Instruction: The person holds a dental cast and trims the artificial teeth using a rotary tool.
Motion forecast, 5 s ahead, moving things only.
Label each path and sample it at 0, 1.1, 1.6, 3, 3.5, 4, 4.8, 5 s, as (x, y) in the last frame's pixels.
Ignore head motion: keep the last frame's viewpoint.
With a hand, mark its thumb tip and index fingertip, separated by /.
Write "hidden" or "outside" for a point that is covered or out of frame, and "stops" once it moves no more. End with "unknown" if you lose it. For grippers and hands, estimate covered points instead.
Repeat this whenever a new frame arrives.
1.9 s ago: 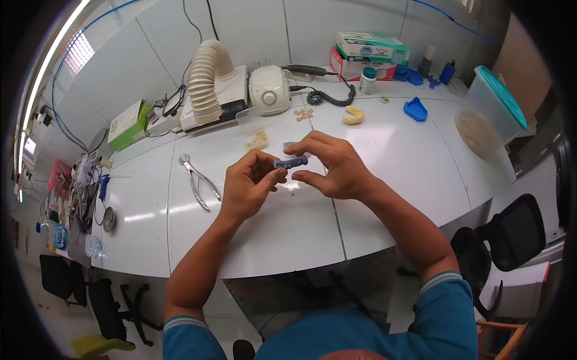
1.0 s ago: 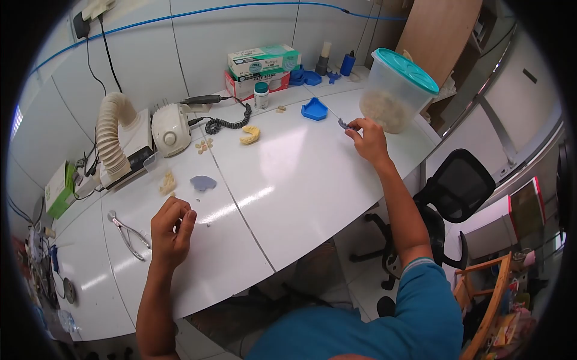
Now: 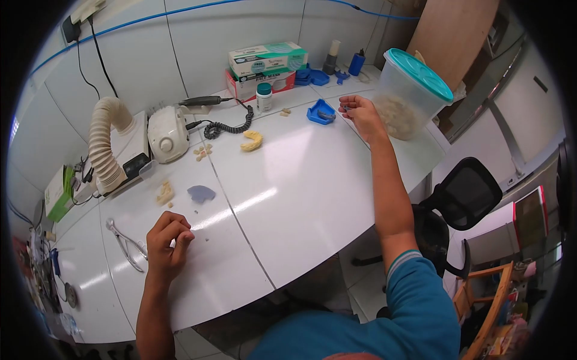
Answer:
flat blue-gray plaster piece: (201, 193) (201, 193) (201, 193) (235, 306) hidden hidden hidden hidden
left hand: (194, 230)/(187, 238) (166, 212)/(163, 218) (154, 207)/(157, 202) (148, 208)/(150, 204) unknown
right hand: (345, 104)/(341, 102) (281, 115)/(277, 106) (206, 199)/(192, 192) (243, 317)/(233, 318) unknown

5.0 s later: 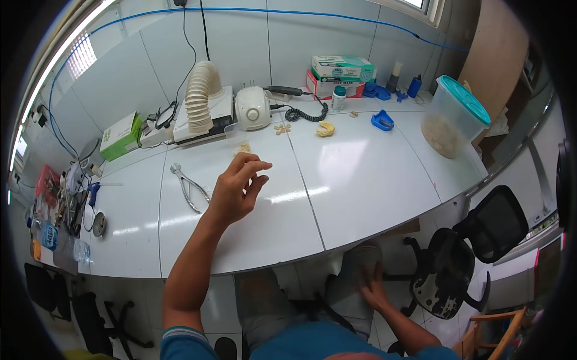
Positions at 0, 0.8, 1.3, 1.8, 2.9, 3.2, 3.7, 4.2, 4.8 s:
yellow dental cast: (325, 129) (325, 129) (325, 129) (325, 129) (290, 154) (292, 156) (289, 155) (290, 160) (289, 163)
left hand: (263, 179)/(269, 168) (289, 205)/(280, 206) (324, 240)/(331, 229) (326, 242)/(338, 234) (281, 154)/(283, 151) (280, 152)/(288, 153) (272, 147)/(288, 156) (283, 156)/(284, 146) (292, 162)/(288, 140)
right hand: (360, 287)/(368, 264) (380, 269)/(380, 263) (388, 205)/(371, 197) (328, 129)/(321, 118) (296, 158)/(294, 132) (295, 155)/(298, 140) (296, 154)/(295, 141) (302, 154)/(292, 142) (304, 151)/(296, 142)

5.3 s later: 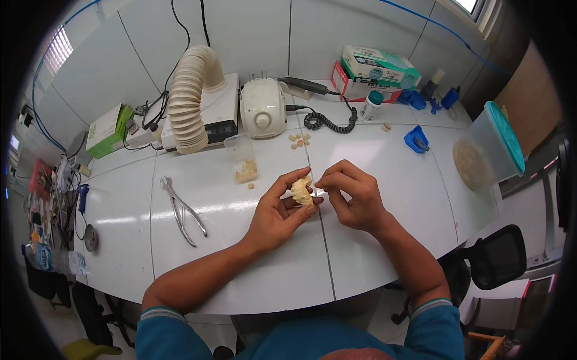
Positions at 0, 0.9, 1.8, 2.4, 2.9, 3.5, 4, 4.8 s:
rotary tool handpiece: (307, 85) (307, 85) (307, 85) (298, 81) (319, 58) (350, 160) (342, 165) (333, 176)
right hand: (334, 190)/(322, 185) (328, 190)/(318, 187) (326, 182)/(324, 177) (297, 87)/(298, 76) (318, 71)/(320, 56) (338, 169)/(348, 155) (332, 175)/(343, 161) (326, 188)/(338, 178)

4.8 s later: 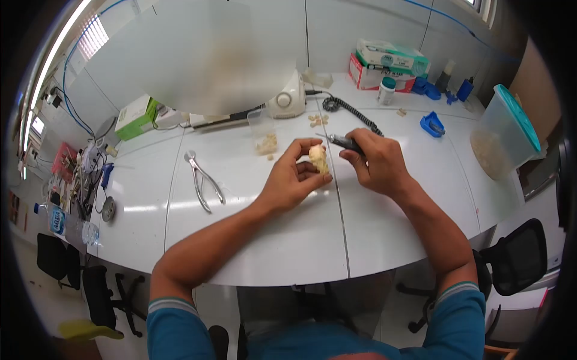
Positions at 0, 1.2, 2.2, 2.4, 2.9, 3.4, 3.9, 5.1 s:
yellow dental cast: (318, 159) (314, 160) (320, 173) stops
rotary tool handpiece: (348, 143) (351, 148) (346, 166) stops
left hand: (328, 177)/(321, 143) (325, 178)/(320, 147) (326, 191)/(328, 159) stops
right hand: (341, 153)/(353, 144) (348, 151)/(350, 140) (329, 185)/(349, 170) (328, 184)/(350, 170) (327, 185)/(349, 171) (327, 189)/(349, 171) stops

